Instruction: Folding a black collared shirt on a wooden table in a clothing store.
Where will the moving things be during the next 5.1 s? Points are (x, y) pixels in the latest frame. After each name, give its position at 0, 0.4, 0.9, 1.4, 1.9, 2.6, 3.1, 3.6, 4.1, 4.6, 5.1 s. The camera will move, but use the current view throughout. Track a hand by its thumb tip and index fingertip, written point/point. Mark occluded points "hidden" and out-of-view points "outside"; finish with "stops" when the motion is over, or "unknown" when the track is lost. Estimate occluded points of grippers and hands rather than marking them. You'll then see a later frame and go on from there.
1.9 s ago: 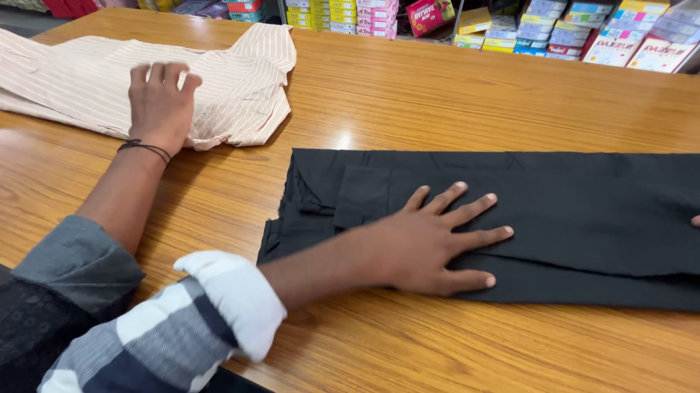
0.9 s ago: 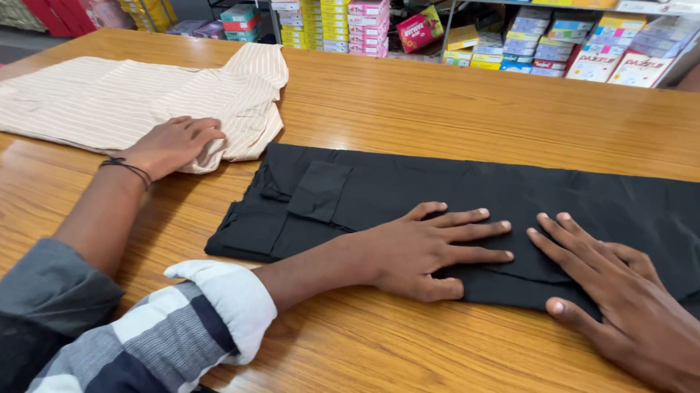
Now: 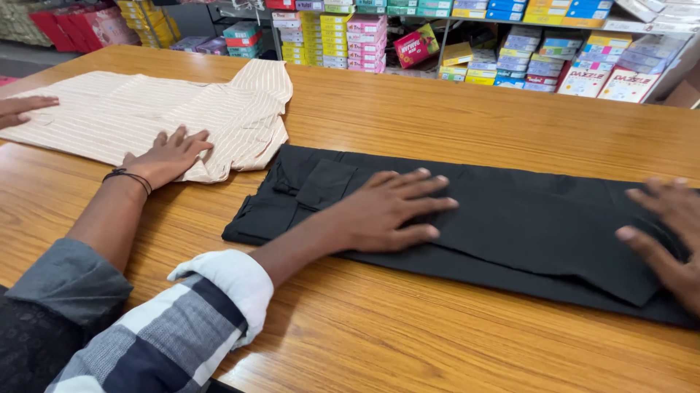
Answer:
left hand: (432, 238)/(451, 203) (428, 227)/(446, 197) (383, 185)/(394, 170) (381, 186)/(393, 170) (381, 188)/(392, 170) (382, 188)/(393, 170) (382, 189)/(393, 170) (384, 191)/(394, 170) (260, 204)/(262, 196) (145, 168)/(154, 152) (165, 162)/(170, 147)
right hand: (613, 237)/(629, 192) (623, 261)/(610, 228) (646, 261)/(618, 244) (632, 253)/(622, 228) (638, 260)/(613, 243) (639, 260)/(618, 239) (637, 259)/(618, 242) (640, 255)/(621, 241) (643, 259)/(598, 225) (642, 254)/(598, 223) (586, 239)/(577, 221)

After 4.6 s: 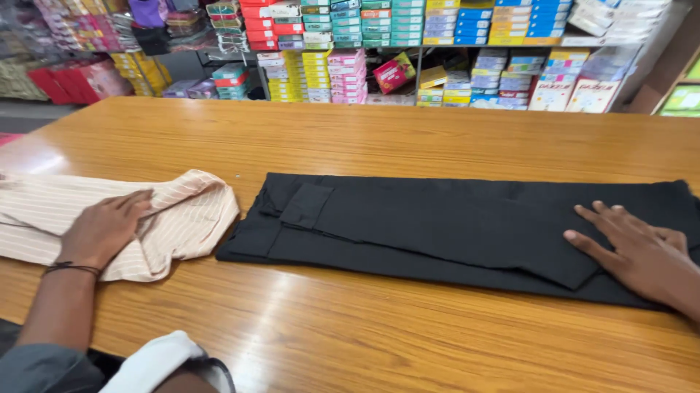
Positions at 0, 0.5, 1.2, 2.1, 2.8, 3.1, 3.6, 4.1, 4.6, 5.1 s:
left hand: (137, 209)/(145, 194) (156, 202)/(160, 188) (154, 228)/(153, 202) (421, 242)/(422, 201) (163, 131)/(169, 123) (160, 136)/(151, 129) (428, 219)/(426, 187) (409, 231)/(419, 195) (378, 205)/(381, 181) (330, 185)/(329, 168)
right hand: (603, 255)/(561, 229) (555, 245)/(544, 229) (593, 249)/(568, 235) (588, 245)/(555, 226) (589, 225)/(570, 205) (584, 234)/(554, 221) (580, 245)/(556, 228) (543, 254)/(545, 212) (579, 235)/(589, 206) (618, 245)/(595, 226)

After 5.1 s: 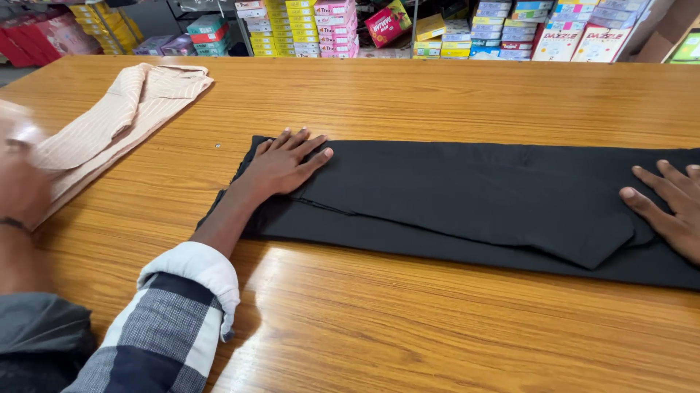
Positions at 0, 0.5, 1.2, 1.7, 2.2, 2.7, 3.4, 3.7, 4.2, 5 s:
black collared shirt: (487, 204) (487, 204) (474, 209) (473, 209) (481, 209) (481, 205) (488, 237) (506, 214) (464, 197) (455, 197)
left hand: (324, 158)/(321, 137) (301, 147)/(286, 132) (267, 143)/(237, 129) (251, 121)/(239, 133) (270, 171)/(243, 165) (280, 153)/(241, 126) (338, 311)/(446, 216) (438, 383)/(521, 331) (446, 300)/(487, 223) (433, 246)/(453, 211)
right hand: (639, 212)/(616, 192) (630, 210)/(619, 186) (628, 220)/(619, 192) (629, 221)/(620, 194) (627, 194)/(633, 188) (574, 236)/(604, 220) (549, 234)/(559, 204) (550, 237)/(542, 193) (536, 280)/(510, 232) (487, 383)/(441, 325)

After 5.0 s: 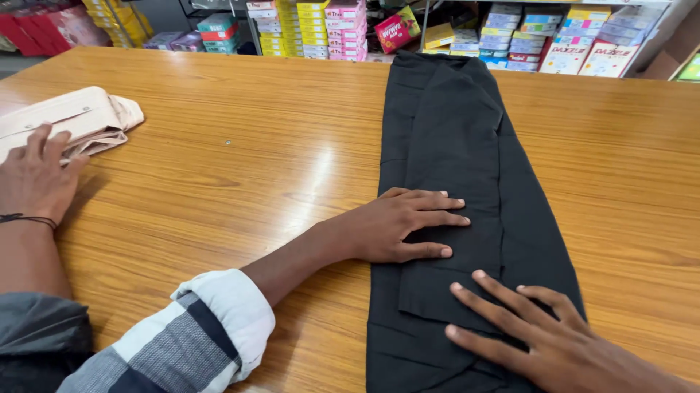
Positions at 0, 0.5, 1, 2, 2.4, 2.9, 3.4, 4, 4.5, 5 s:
black collared shirt: (465, 207) (464, 204) (491, 233) (502, 222) (482, 226) (485, 227) (496, 208) (485, 220) (483, 214) (485, 231)
left hand: (446, 255)/(466, 222) (455, 272)/(482, 230) (468, 288)/(503, 262) (445, 189)/(412, 153) (402, 200)/(399, 171) (420, 242)/(394, 177) (483, 273)/(499, 203) (424, 387)/(492, 264) (470, 279)/(452, 201) (481, 279)/(470, 214)
right hand: outside/(452, 335) (633, 359)/(582, 293) unknown

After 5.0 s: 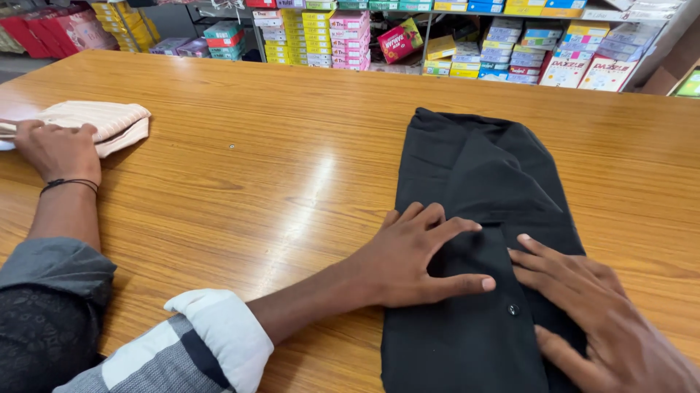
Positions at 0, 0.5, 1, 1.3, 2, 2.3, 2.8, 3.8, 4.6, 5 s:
left hand: (483, 294)/(472, 227) (472, 298)/(465, 221) (467, 298)/(462, 224) stops
right hand: (534, 326)/(524, 266) (529, 301)/(522, 236) (545, 281)/(546, 222) (544, 280)/(546, 222) (545, 280)/(546, 220) (545, 280)/(545, 221) (547, 281)/(547, 222) (548, 283)/(546, 223) (522, 338)/(499, 267) (552, 273)/(543, 223)

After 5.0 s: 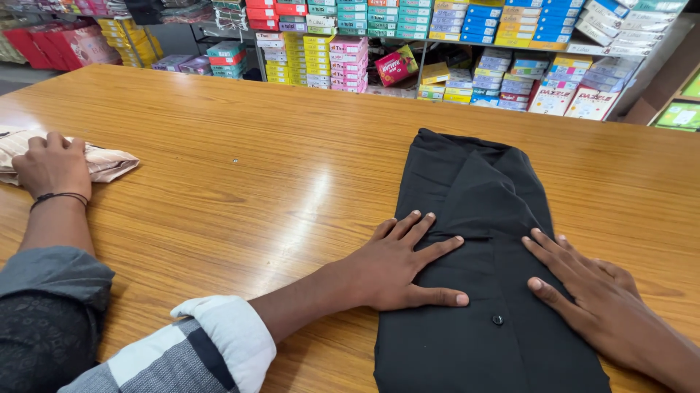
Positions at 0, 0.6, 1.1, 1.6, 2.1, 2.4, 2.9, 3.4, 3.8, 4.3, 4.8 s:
right hand: (540, 288)/(531, 240) (552, 306)/(512, 278) (553, 306)/(512, 279) (548, 295)/(517, 260) (546, 293)/(525, 252) (552, 302)/(522, 268) (544, 290)/(530, 246) (540, 290)/(533, 244) (539, 294)/(532, 243) (538, 290)/(534, 243) (536, 289)/(531, 238)

